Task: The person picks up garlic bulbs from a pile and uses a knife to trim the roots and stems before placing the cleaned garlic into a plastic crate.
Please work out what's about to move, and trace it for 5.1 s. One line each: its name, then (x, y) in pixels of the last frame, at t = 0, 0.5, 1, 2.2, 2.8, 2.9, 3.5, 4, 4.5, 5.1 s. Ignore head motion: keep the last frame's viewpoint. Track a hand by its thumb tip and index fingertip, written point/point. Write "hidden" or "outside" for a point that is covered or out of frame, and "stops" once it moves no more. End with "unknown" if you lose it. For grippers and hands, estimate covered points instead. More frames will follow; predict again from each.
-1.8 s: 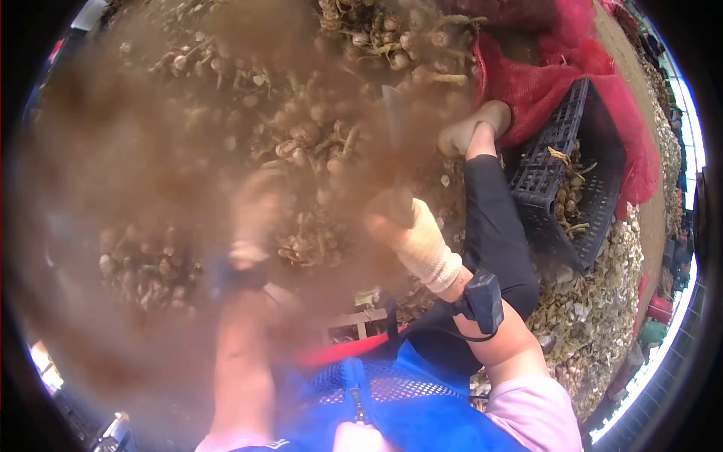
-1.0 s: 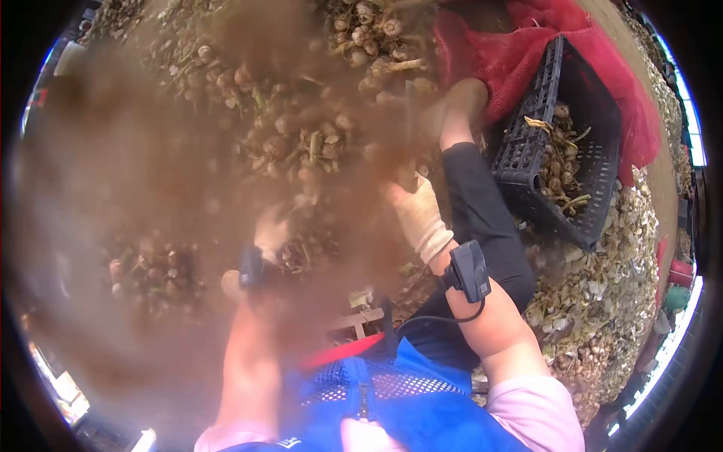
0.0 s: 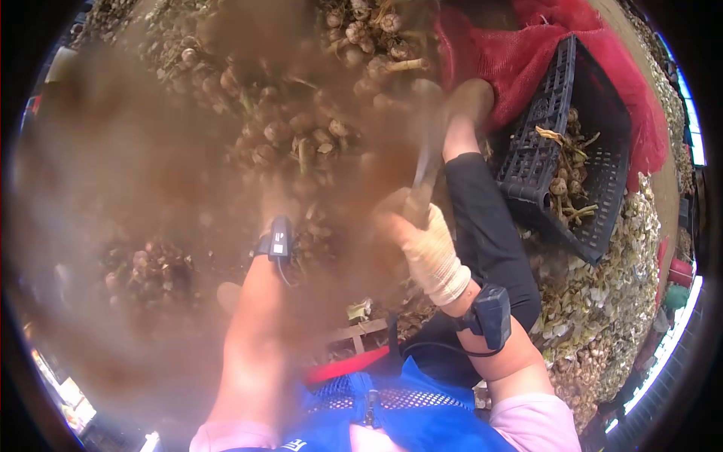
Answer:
curved steel knife: (427, 158) (455, 153) (333, 185) (370, 193) (304, 267) (298, 287) (324, 325) (313, 214) hidden hidden
garlic bulb with green stem: hidden (297, 219) (296, 219) (499, 112) stops
garlic bulb: hidden hidden hidden (264, 179) (274, 246) (279, 256) (306, 307) (270, 323) (232, 305) hidden
left hand: (295, 197)/(288, 163) (304, 229)/(298, 207) (311, 247)/(303, 200) (268, 206)/(262, 190) (309, 293)/(295, 240) (316, 297)/(297, 254) (317, 317)/(327, 306) (277, 360)/(288, 298) (202, 307)/(222, 267) (124, 229)/(131, 208)
right hand: (380, 213)/(383, 212) (396, 212)/(396, 212) (364, 240)/(368, 227) (358, 221)/(361, 218) (349, 270)/(342, 252) (349, 283)/(342, 267) (351, 286)/(343, 278) (348, 244)/(346, 233) (329, 282)/(329, 275) (319, 257)/(324, 259)

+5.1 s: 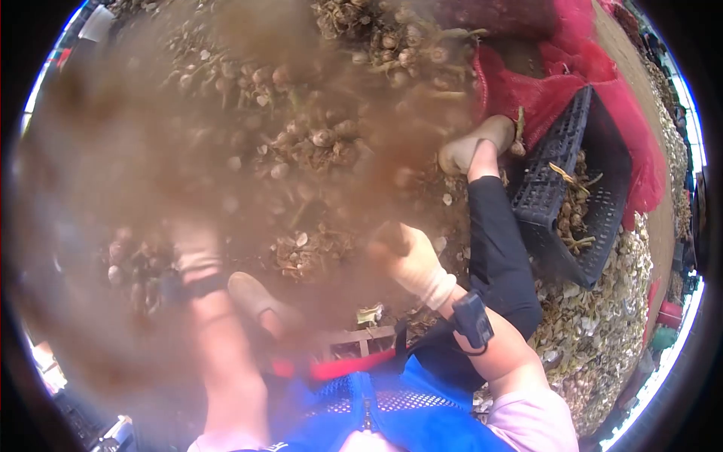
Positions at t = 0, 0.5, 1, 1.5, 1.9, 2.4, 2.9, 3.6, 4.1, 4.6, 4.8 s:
curved steel knife: hidden (353, 214) (351, 284) (370, 227) (347, 280) hidden hidden (381, 216) (371, 222) (332, 266) (340, 289)
garlic bulb: hidden (296, 181) (349, 262) (325, 284) (339, 260) (333, 272) (343, 269) hidden hidden hidden hidden
garlic bulb: hidden hidden hidden hidden hidden hidden hidden hidden hidden (320, 234) (338, 265)
left hand: (172, 187)/(179, 170) (305, 201)/(296, 161) (374, 292)/(354, 250) (361, 311)/(337, 255) (348, 281)/(348, 247) (362, 291)/(338, 235) (333, 248)/(342, 240) (162, 188)/(162, 193) (252, 164)/(242, 140) (339, 265)/(336, 241) (365, 282)/(359, 266)
right hand: (372, 247)/(374, 249) (380, 237)/(385, 228) (387, 277)/(387, 267) (398, 248)/(399, 238) (383, 268)/(383, 262) (376, 263)/(376, 243) (363, 271)/(367, 243) (377, 240)/(383, 232) (369, 235)/(373, 224) (375, 273)/(373, 255) (389, 277)/(386, 265)

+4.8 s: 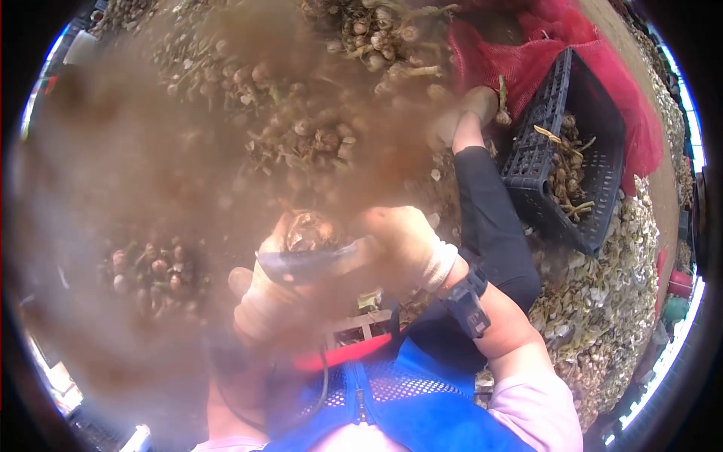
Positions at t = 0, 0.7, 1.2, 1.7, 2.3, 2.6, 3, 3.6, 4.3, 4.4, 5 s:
curved steel knife: (319, 261) (355, 178) (381, 155) (413, 128) (420, 126) (409, 128) (426, 128) (335, 186) (332, 278) (346, 286) hidden
garlic bulb: (310, 234) (307, 280) (322, 223) (394, 231) (392, 246) (379, 243) hidden hidden hidden hidden hidden
garlic bulb: hidden hidden hidden hidden hidden hidden hidden (289, 180) (320, 256) (334, 267) (266, 256)
left hand: (334, 247)/(333, 236) (332, 316)/(325, 256) (356, 259)/(322, 188) (415, 279)/(389, 192) (404, 284)/(387, 221) (398, 277)/(380, 215) (155, 207)/(161, 192) (306, 192)/(290, 166) (343, 275)/(332, 243) (346, 287)/(343, 254) (247, 247)/(257, 229)
right hand: (367, 246)/(363, 234) (378, 208)/(381, 202) (370, 205)/(375, 203) (388, 204)/(393, 200) (399, 216)/(398, 214) (389, 229)/(391, 218) (397, 190)/(396, 198) (359, 212)/(365, 202) (359, 254)/(357, 245) (362, 250)/(361, 243) (348, 242)/(357, 243)

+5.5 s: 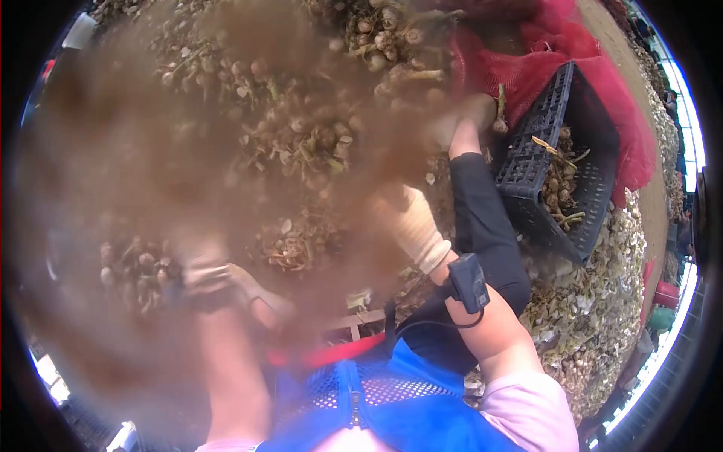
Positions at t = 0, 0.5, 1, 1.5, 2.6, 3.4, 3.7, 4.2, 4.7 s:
curved steel knife: hidden hidden hidden hidden (317, 256) (348, 175) (334, 183) (324, 239) (349, 259)
garlic bulb: hidden hidden hidden (324, 244) (316, 230) hidden hidden hidden hidden
garlic bulb: hidden hidden hidden hidden hidden hidden hidden (319, 217) (344, 240)
left hand: (199, 201)/(203, 187) (346, 205)/(338, 181) (321, 221)/(313, 204) (322, 240)/(324, 218) (340, 248)/(321, 218) (159, 204)/(161, 195) (306, 200)/(301, 185) (342, 252)/(330, 215) (356, 270)/(354, 240)
right hand: (367, 203)/(375, 210) (386, 195)/(393, 201) (383, 208)/(390, 209) (370, 225)/(374, 214) (369, 252)/(370, 243) (366, 207)/(372, 201) (370, 210)/(372, 198) (365, 242)/(364, 225) (374, 234)/(370, 223)

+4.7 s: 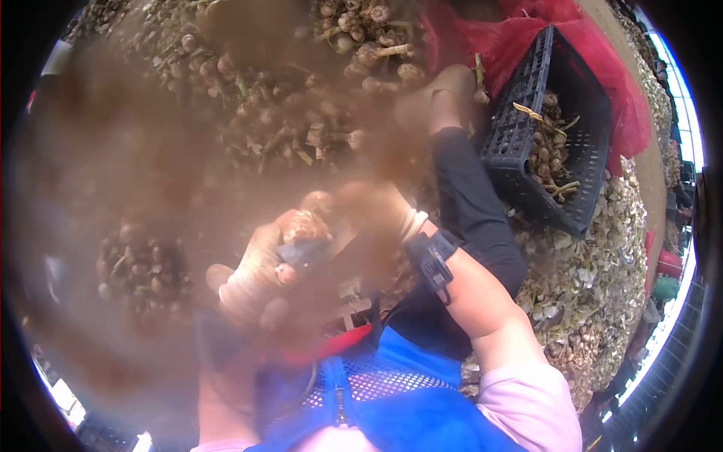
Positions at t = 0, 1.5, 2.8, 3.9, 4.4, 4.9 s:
curved steel knife: (320, 249) hidden (307, 197) (322, 160) (331, 139) (293, 255)
garlic bulb: hidden hidden hidden (262, 152) (318, 160) (293, 224)
left hand: (316, 261)/(317, 228) (265, 197)/(264, 176) (330, 300)/(310, 252) (259, 172)/(252, 145) (348, 171)/(331, 148) (322, 257)/(298, 206)
right hand: (344, 220)/(338, 209) (355, 167)/(361, 171) (353, 203)/(351, 197) (357, 171)/(365, 178) (369, 181)/(377, 170) (344, 230)/(349, 225)

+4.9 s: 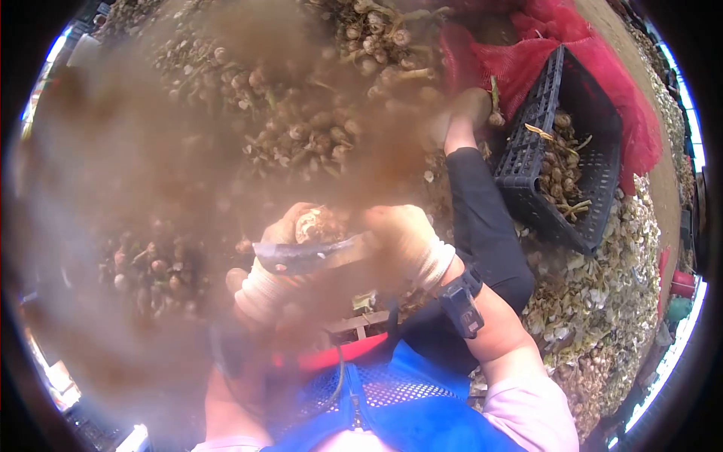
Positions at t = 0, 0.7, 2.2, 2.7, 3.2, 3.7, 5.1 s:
curved steel knife: (316, 255) (333, 177) hidden (330, 200) (321, 253) (340, 269) hidden
garlic bulb: (319, 227) (287, 227) hidden hidden hidden hidden hidden
garlic bulb: hidden hidden hidden (286, 186) (306, 228) (319, 263) hidden
left hand: (343, 257)/(323, 212) (299, 275)/(285, 191) (307, 160)/(299, 141) (302, 219)/(310, 171) (328, 254)/(321, 229) (333, 302)/(337, 265) (245, 164)/(254, 159)
right hand: (364, 235)/(369, 231) (366, 219)/(367, 205) (356, 191)/(361, 196) (368, 219)/(369, 205) (365, 240)/(367, 235) (363, 237)/(360, 232) (361, 201)/(368, 205)

